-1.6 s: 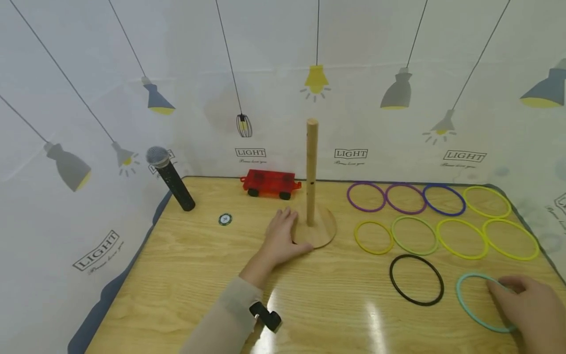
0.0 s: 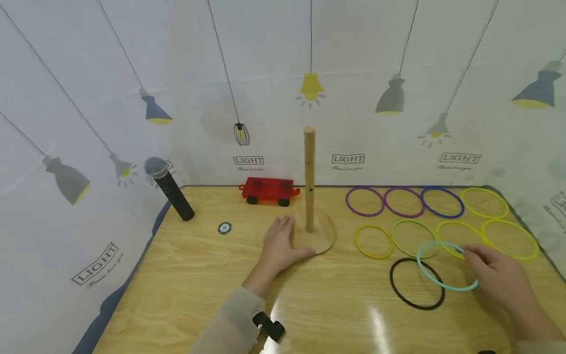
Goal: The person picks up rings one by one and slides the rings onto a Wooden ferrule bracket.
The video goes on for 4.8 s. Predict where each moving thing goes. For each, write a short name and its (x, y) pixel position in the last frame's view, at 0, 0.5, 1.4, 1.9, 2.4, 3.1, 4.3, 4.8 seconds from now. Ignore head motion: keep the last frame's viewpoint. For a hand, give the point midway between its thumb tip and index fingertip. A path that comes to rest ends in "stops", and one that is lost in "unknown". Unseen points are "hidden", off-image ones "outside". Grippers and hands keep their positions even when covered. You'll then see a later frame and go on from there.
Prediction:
turquoise ring: (448, 265) (400, 226) (335, 164) (327, 144) (326, 147) (319, 178) (317, 228) (317, 231)
right hand: (453, 244) (405, 206) (350, 142) (344, 125) (341, 131) (333, 163) (329, 212) (330, 219)

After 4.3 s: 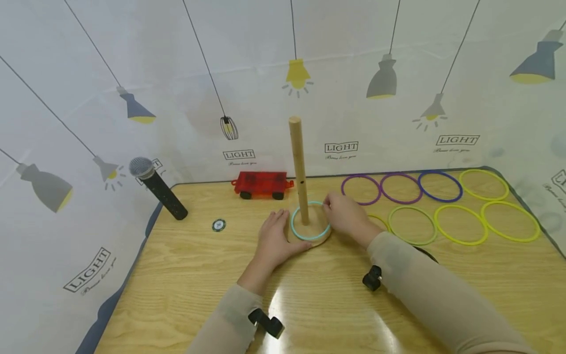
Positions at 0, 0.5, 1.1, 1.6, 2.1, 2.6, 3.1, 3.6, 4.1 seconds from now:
black ring: (415, 268) (415, 268) (415, 268) (415, 268) (415, 268) (415, 268) (427, 280) (433, 287) (439, 283)
right hand: (323, 204) (325, 211) (337, 213) (376, 224) (426, 244) (434, 259) (439, 265) (439, 269) (438, 258)

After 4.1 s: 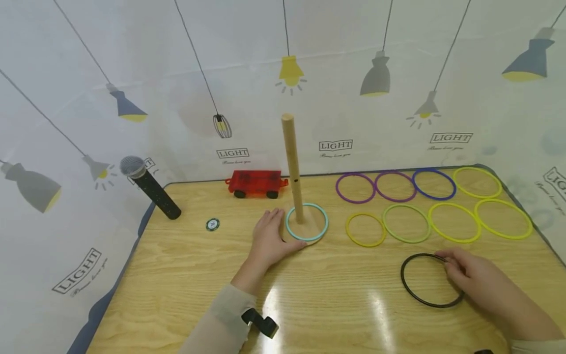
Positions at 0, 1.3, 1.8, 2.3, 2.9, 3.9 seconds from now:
black ring: (432, 280) (395, 237) (372, 206) (350, 171) (332, 134) (312, 117)
right hand: (432, 256) (400, 213) (380, 182) (362, 149) (348, 116) (327, 99)

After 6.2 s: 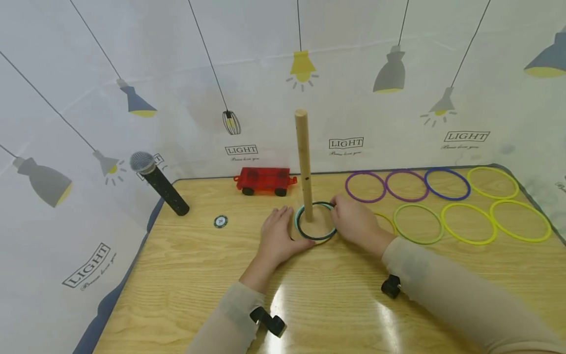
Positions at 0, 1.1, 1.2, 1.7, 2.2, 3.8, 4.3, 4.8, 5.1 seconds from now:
bright yellow ring: (520, 221) (520, 221) (520, 221) (520, 221) (520, 221) hidden hidden (528, 230) (525, 230)
right hand: (332, 204) (339, 209) (345, 209) (386, 213) (451, 215) unknown

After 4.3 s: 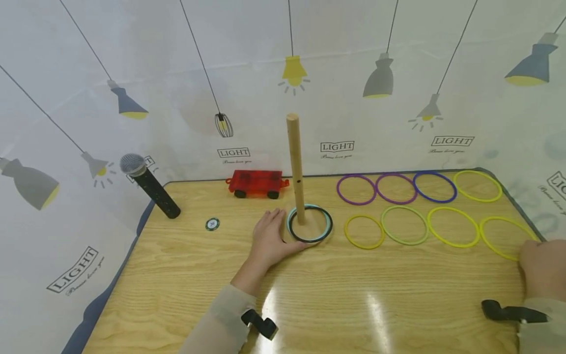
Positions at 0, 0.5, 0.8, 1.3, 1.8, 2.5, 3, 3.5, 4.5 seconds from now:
bright yellow ring: hidden (510, 231) (507, 231) (507, 223) (454, 215) (423, 177) (389, 163) (363, 144) (316, 126)

